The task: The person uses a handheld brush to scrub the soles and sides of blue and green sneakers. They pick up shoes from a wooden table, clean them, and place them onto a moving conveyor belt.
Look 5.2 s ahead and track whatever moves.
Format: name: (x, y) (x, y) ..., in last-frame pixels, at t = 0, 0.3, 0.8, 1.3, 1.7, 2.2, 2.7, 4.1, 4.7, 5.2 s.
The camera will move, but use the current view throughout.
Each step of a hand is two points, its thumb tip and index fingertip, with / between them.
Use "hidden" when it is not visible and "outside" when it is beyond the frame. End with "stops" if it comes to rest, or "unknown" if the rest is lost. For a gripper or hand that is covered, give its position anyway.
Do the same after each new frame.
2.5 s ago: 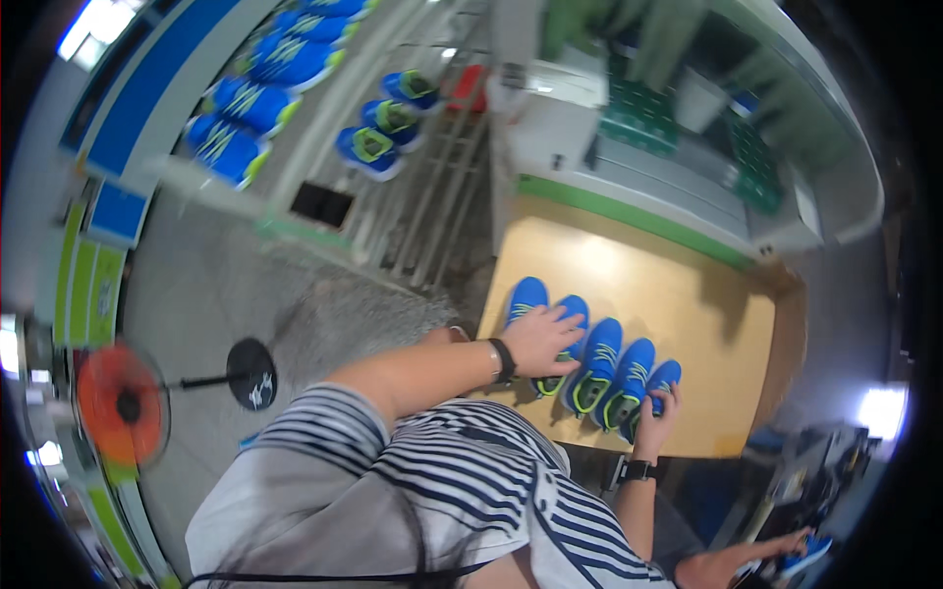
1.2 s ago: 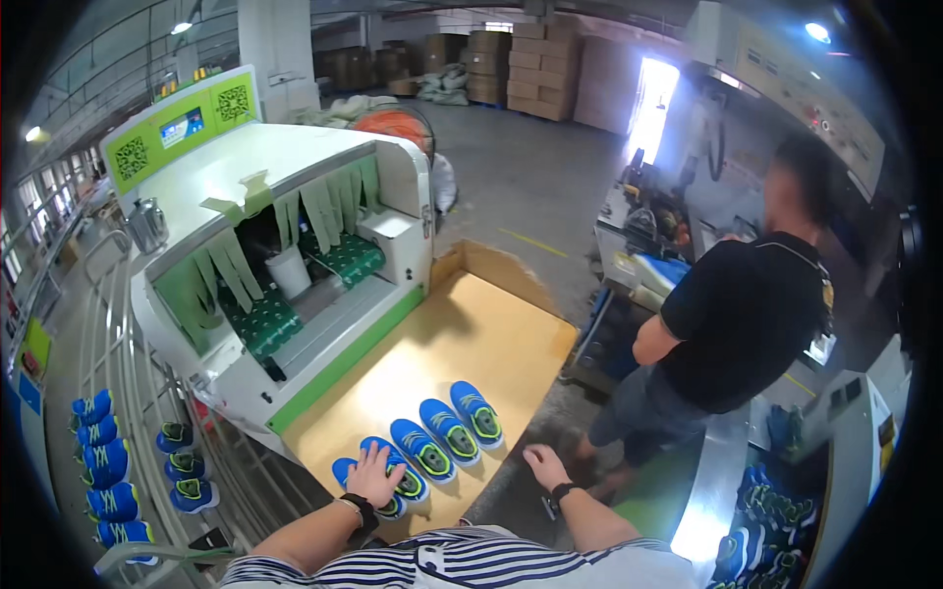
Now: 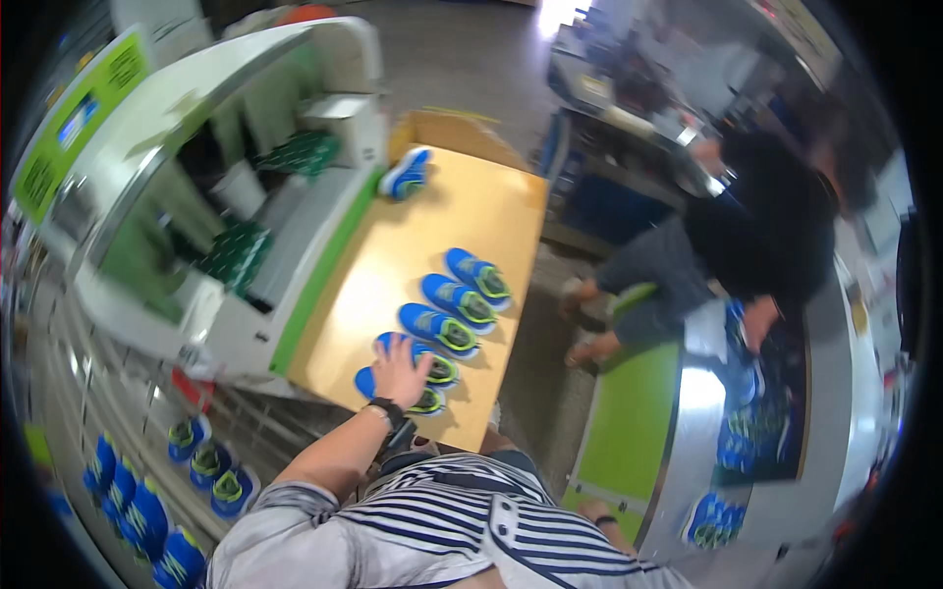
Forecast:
blue and green sneaker: (477, 277) (477, 277) (477, 277) (477, 277) (477, 277) (477, 277) (477, 277) (466, 274) (317, 134) (272, 150)
blue and green sneaker: (407, 174) (407, 174) (407, 174) (407, 174) (407, 174) (378, 197) (360, 215) (342, 270) stops
blue and green sneaker: hidden hidden hidden hidden hidden (401, 262) (401, 262) (369, 254) (221, 254) (207, 229)
blue and green sneaker: hidden hidden hidden hidden hidden hidden hidden hidden (434, 133) (388, 212)
left hand: (428, 358)/(406, 340) (411, 355)/(393, 341) (409, 352)/(394, 339) (391, 338)/(375, 329) (383, 215)/(373, 199) (379, 237)/(355, 220) (357, 267)/(359, 229) (347, 255)/(371, 248) (212, 289)/(233, 269) (304, 332)/(321, 328)
right hand: (573, 515)/(578, 514) (556, 463)/(559, 464) (548, 460)/(550, 464) (546, 479)/(548, 481) (562, 479)/(557, 489) (579, 464)/(579, 469) (571, 414)/(570, 415) (484, 299)/(490, 269) (340, 156)/(357, 118) (391, 210)/(399, 176)

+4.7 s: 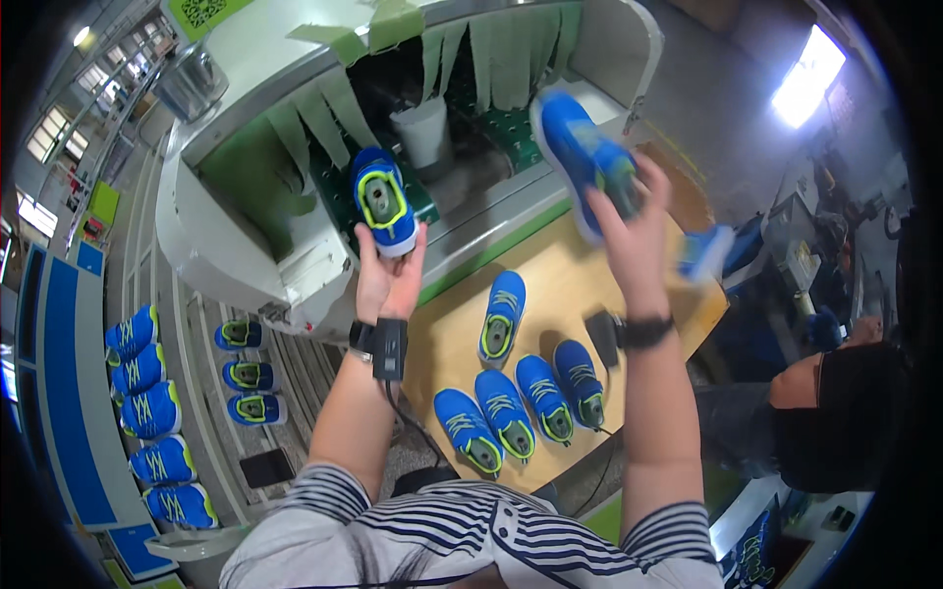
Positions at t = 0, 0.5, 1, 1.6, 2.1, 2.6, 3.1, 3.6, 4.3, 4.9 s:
blue and green sneaker: (586, 159) (513, 127) (513, 127) (513, 127) (513, 127) (513, 127) (513, 127) (513, 127) hidden hidden
blue and green sneaker: (501, 317) (501, 317) (501, 317) (501, 317) (465, 313) (456, 324) (451, 323) (462, 340) stops
blue and green sneaker: (383, 200) (377, 180) (377, 180) (377, 180) (377, 180) (377, 180) (377, 180) (377, 180) (377, 180) hidden
blue and green sneaker: (704, 253) (585, 243) (550, 329) (676, 394) (617, 369) (602, 397) (597, 398) (597, 404) (588, 409) (618, 274)
blue and green sneaker: hidden hidden hidden hidden hidden hidden (700, 281) (700, 281) (618, 234) (448, 231)
left hand: (352, 228)/(390, 214) (428, 330)/(448, 329) (491, 305)/(555, 340) (616, 393)/(615, 340) (473, 328)/(460, 295) (454, 327)/(447, 297) (443, 308)/(436, 280) (525, 308)/(522, 269) (587, 266)/(577, 222) (417, 248)/(453, 248)
right hand: (592, 193)/(633, 157) (589, 245)/(617, 214) (598, 334)/(594, 295) (659, 425)/(702, 391) (607, 400)/(639, 369) (584, 429)/(616, 403) (567, 420)/(607, 398) (574, 430)/(613, 408) (561, 444)/(601, 419) (620, 309)/(648, 268)

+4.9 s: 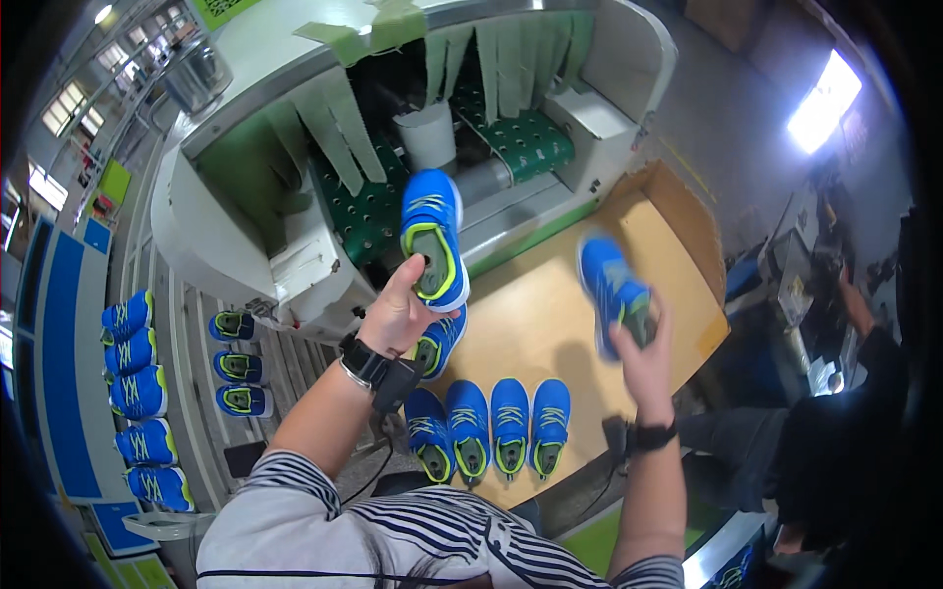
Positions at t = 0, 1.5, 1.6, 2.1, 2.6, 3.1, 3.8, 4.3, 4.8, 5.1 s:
blue and green sneaker: (614, 294) (485, 100) (485, 100) (485, 100) (485, 100) (485, 100) hidden hidden hidden hidden
blue and green sneaker: (433, 239) (353, 159) (353, 159) (353, 159) (353, 159) (353, 159) hidden hidden hidden hidden
blue and green sneaker: hidden (565, 246) (571, 248) (505, 295) (481, 321) stops
left hand: (408, 253)/(446, 255) (571, 264)/(551, 240) (573, 268)/(552, 242) (506, 306)/(494, 265) (471, 316)/(464, 282) (441, 323)/(436, 314) (456, 357)/(450, 329) (452, 361)/(445, 325) (435, 368)/(424, 334) (431, 371)/(424, 338)
right hand: (614, 331)/(647, 291) (514, 439)/(547, 416) (513, 439)/(547, 416) (523, 425)/(555, 405) (531, 415)/(564, 395) (531, 414)/(564, 394) (543, 427)/(573, 405) (547, 430)/(574, 410) (605, 307)/(637, 284) (635, 278)/(657, 275)

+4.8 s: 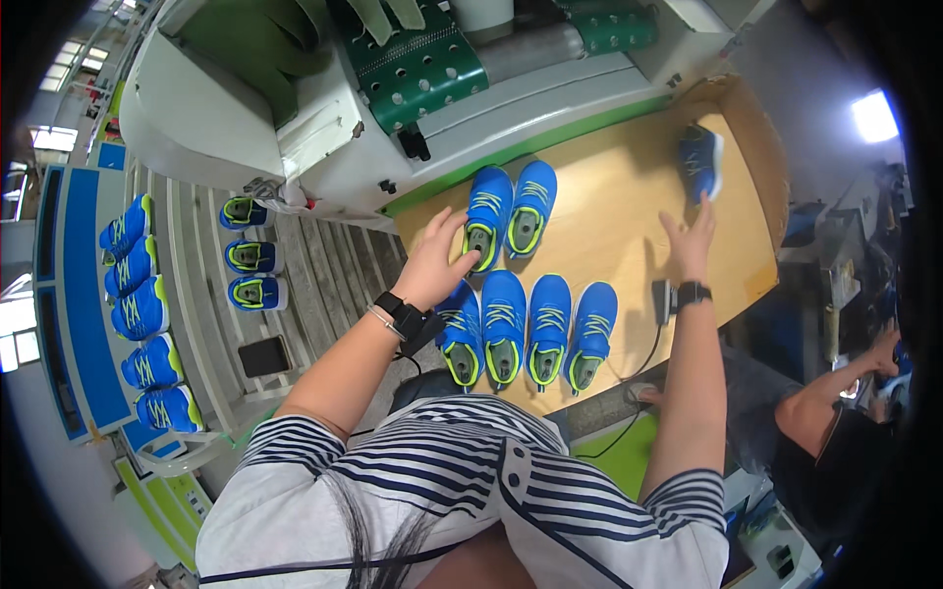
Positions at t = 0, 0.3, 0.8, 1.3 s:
blue and green sneaker: (530, 208) (530, 208) (531, 206) (569, 207)
blue and green sneaker: (700, 162) (702, 157) (687, 296) (638, 343)
left hand: (474, 256)/(463, 215) (469, 260)/(463, 221) (521, 221)/(529, 193) (538, 183)/(551, 176)
right hand: (663, 214)/(700, 198) (697, 191)/(718, 194) (723, 289)/(723, 284) (619, 357)/(632, 323)

